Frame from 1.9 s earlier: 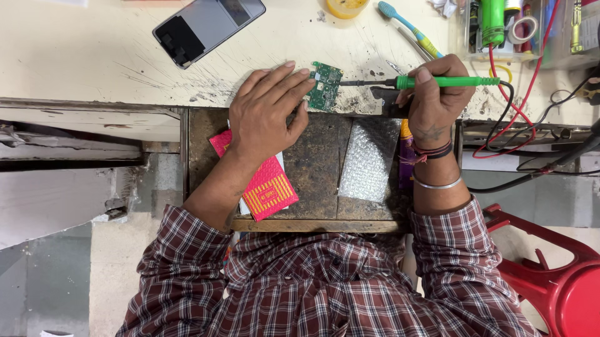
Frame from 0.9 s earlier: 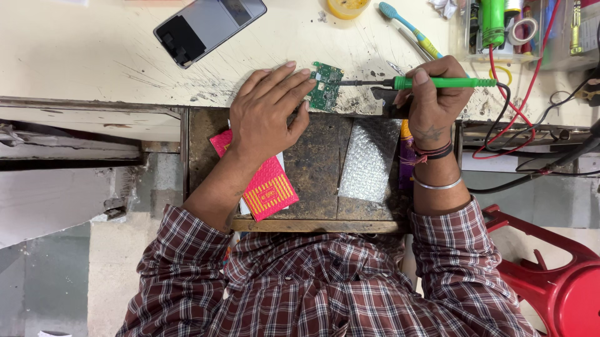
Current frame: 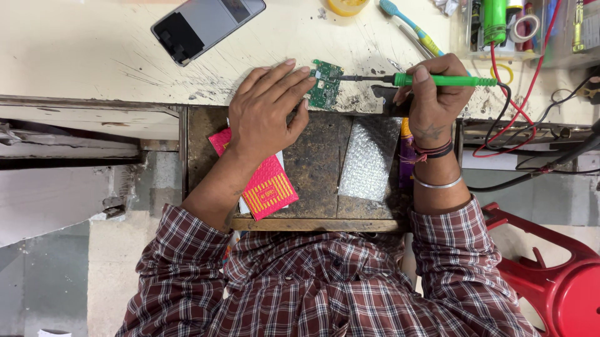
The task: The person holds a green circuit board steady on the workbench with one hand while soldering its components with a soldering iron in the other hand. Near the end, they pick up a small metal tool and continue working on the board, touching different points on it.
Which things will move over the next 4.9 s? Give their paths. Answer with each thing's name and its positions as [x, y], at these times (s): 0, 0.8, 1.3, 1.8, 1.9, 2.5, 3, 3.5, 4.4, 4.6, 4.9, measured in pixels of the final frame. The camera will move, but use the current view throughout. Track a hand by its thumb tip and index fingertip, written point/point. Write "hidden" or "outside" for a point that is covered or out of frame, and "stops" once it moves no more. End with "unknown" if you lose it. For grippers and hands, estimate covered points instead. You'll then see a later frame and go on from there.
left hand: [302, 98]/[310, 81] [303, 97]/[310, 80] [303, 98]/[310, 81] [304, 96]/[310, 81] [303, 98]/[309, 81] [314, 104]/[306, 88] [311, 100]/[309, 89] stops
right hand: [423, 68]/[417, 74] [425, 69]/[420, 75] [427, 68]/[423, 77] [430, 73]/[425, 81] [429, 72]/[425, 81] [436, 71]/[430, 80] stops

